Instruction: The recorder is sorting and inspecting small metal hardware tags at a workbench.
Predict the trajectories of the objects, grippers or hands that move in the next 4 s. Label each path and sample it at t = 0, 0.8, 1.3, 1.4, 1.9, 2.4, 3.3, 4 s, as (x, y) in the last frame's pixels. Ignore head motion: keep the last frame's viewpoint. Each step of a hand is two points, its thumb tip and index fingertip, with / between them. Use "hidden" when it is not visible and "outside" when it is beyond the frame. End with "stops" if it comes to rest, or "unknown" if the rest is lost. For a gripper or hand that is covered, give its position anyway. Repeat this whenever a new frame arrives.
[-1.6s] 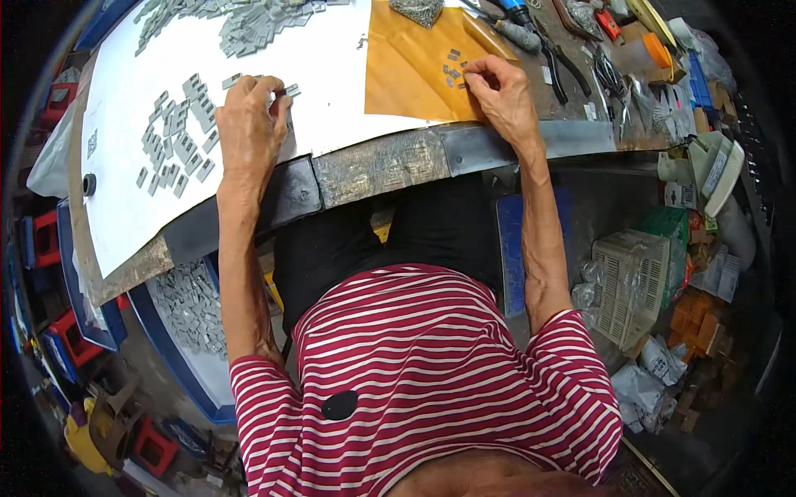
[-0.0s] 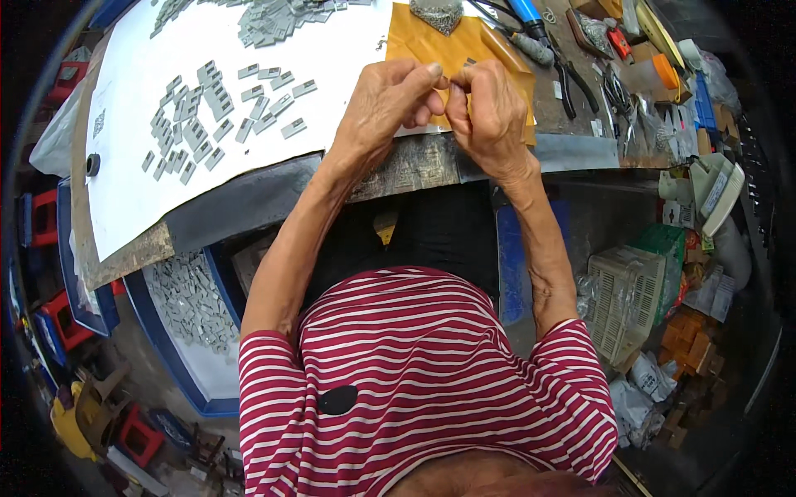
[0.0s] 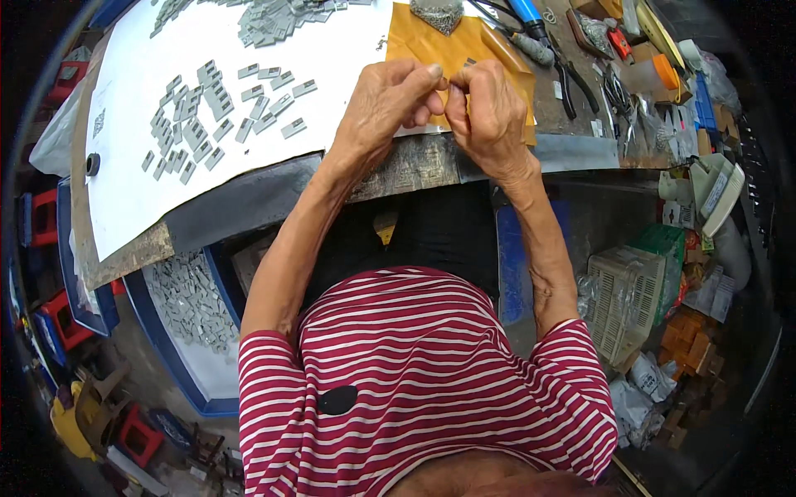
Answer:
small metal clip: (448, 81) (434, 85) (426, 87) (425, 88) (423, 86) (423, 87) hidden (440, 97)
left hand: (438, 71)/(443, 90) (423, 81)/(425, 98) (415, 82)/(415, 100) (414, 83)/(414, 100) (412, 81)/(408, 101) (412, 78)/(402, 95) (286, 34)/(284, 29) (394, 65)/(392, 64)
right hand: (458, 88)/(465, 82) (451, 83)/(440, 87) (442, 85)/(429, 90) (441, 86)/(429, 90) (436, 81)/(426, 89) (434, 88)/(431, 95) unknown

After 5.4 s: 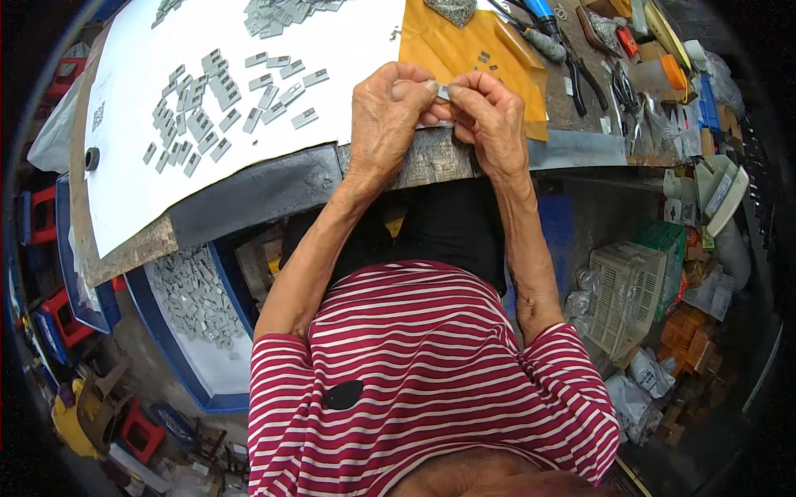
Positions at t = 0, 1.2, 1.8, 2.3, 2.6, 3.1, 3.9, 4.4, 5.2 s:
gray rectangular tag: (440, 92) (444, 98) (366, 87) (342, 91) (342, 91) (347, 86) (338, 92) stops
small metal clip: (448, 92) (450, 97) (370, 86) hidden hidden hidden hidden hidden hidden
small metal clip: hidden hidden hidden hidden hidden (468, 66) (431, 81) (430, 71) (441, 77)
left hand: (432, 85)/(430, 80) (438, 106)/(432, 94) (361, 95)/(356, 85) (339, 99)/(334, 89) (339, 100)/(332, 90) (355, 91)/(355, 73) (425, 72)/(425, 91) (419, 67)/(413, 79) (310, 19)/(297, 12)
right hand: (455, 88)/(453, 92) (463, 87)/(457, 97) (501, 78)/(495, 79) (478, 70)/(485, 73) (475, 68)/(481, 71) (472, 67)/(474, 67) (445, 84)/(444, 79) (432, 72)/(434, 81) (447, 76)/(448, 82)

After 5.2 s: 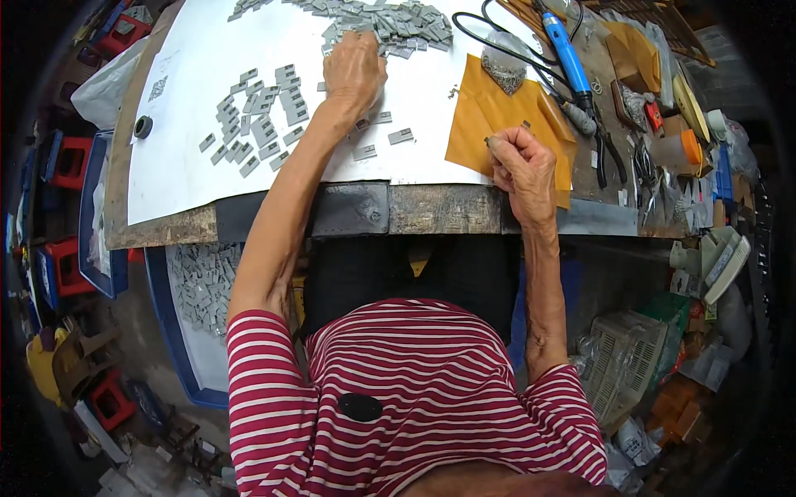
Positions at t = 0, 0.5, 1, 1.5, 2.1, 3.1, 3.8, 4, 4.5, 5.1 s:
gray rectangular tag: hidden (421, 66) (483, 152) (479, 155) (477, 160) (481, 171) (481, 173) (483, 173) (488, 182) (442, 129)
small metal clip: (488, 140) (490, 143) (494, 151) (484, 157) (483, 162) (484, 177) (484, 179) (486, 179) hidden hidden
left hand: (379, 59)/(369, 49) (419, 70)/(422, 63) (473, 152)/(478, 139) (474, 159)/(478, 133) (472, 163)/(480, 139) unknown
right hand: (493, 141)/(493, 146) (498, 145)/(497, 150) (502, 151)/(498, 156) (499, 157)/(494, 162) (492, 162)/(491, 167) (493, 173)/(489, 176) (492, 173)/(491, 182) (495, 170)/(494, 181) (496, 171)/(497, 182) (495, 145)/(481, 153)

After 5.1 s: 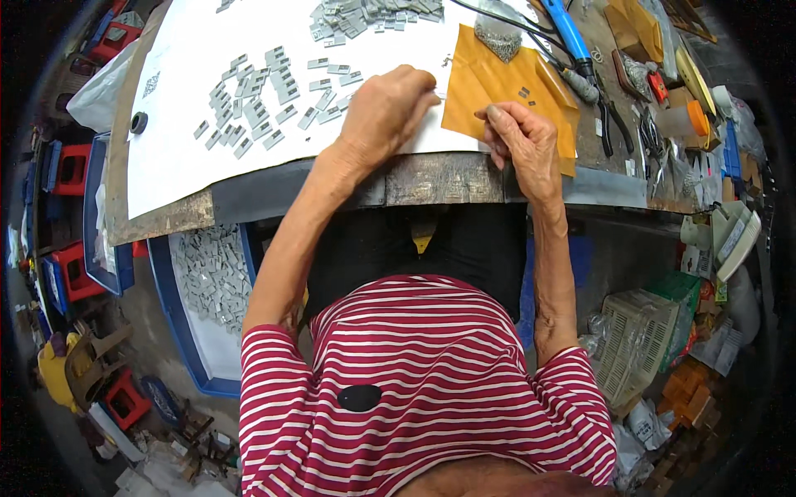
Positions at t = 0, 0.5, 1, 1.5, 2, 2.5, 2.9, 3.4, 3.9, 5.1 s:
gray rectangular tag: (437, 96) (380, 55) stops
gray rectangular tag: hidden hidden hidden hidden hidden hidden (428, 34) (481, 91) (479, 94) (489, 102)
small metal clip: hidden hidden hidden hidden hidden hidden hidden (545, 102) (528, 104) (494, 106)
left hand: (433, 97)/(430, 87) (376, 57)/(373, 50) (334, 40)/(333, 32) (328, 45)/(330, 35) (317, 48)/(333, 33) (320, 46)/(331, 33) (429, 37)/(425, 36) (482, 92)/(483, 78) (478, 89)/(476, 83) (482, 92)/(482, 85)
right hand: (493, 111)/(479, 120) (502, 129)/(498, 132) (511, 130)/(506, 131) (512, 132)/(507, 133) (551, 115)/(548, 117) (536, 104)/(537, 100) (537, 103)/(542, 101) (551, 99)/(543, 103) (535, 101)/(529, 101) (502, 106)/(499, 101)

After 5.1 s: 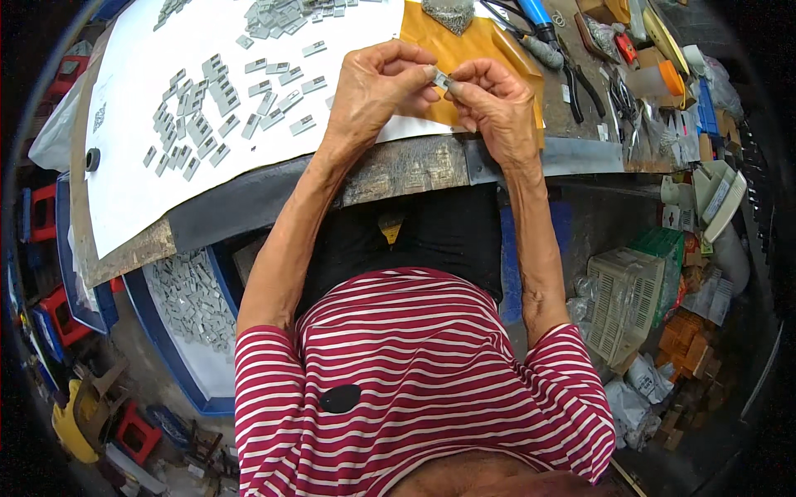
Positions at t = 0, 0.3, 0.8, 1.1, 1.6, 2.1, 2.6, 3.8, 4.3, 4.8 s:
gray rectangular tag: (442, 80) (444, 84) (444, 83) (445, 86) (446, 88) (451, 86) (451, 89) (344, 57) (337, 61) (336, 64)
left hand: (432, 70)/(432, 62) (432, 73)/(433, 67) (437, 77)/(434, 70) (436, 78)/(435, 72) (437, 78)/(440, 73) (445, 90)/(447, 75) (442, 92)/(444, 79) (341, 61)/(336, 49) (332, 69)/(324, 59) (330, 68)/(324, 57)
right hand: (456, 82)/(453, 77) (455, 83)/(453, 80) (454, 83)/(452, 79) (452, 85)/(448, 82) (454, 87)/(450, 85) (469, 83)/(462, 82) (468, 86)/(459, 84) (486, 82)/(476, 77) (498, 67)/(497, 65) (487, 60)/(490, 57)

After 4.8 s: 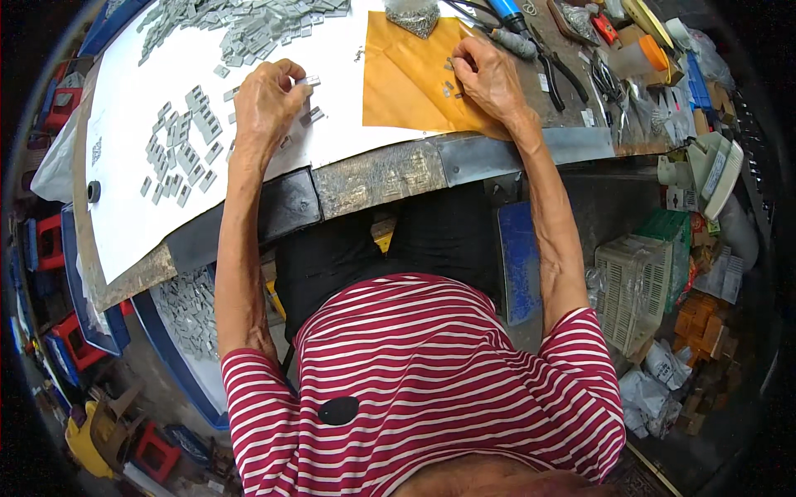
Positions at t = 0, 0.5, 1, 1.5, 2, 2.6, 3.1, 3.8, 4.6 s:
small metal clip: hidden (457, 58) (441, 68) (436, 81) (429, 75) (433, 77) (436, 77) (434, 76) (430, 79)
left hand: (305, 87)/(298, 77) (305, 88)/(300, 77) (415, 70)/(412, 66) (430, 75)/(425, 92) (422, 67)/(416, 86) (425, 68)/(416, 90) (431, 70)/(427, 81) (429, 72)/(424, 87) (421, 66)/(423, 83)
right hand: (458, 59)/(462, 56) (464, 59)/(469, 59) (453, 73)/(458, 70) (448, 84)/(454, 80) (443, 76)/(439, 82) (442, 75)/(440, 86) (443, 76)/(442, 90) (443, 72)/(439, 80) (439, 85)/(444, 78)

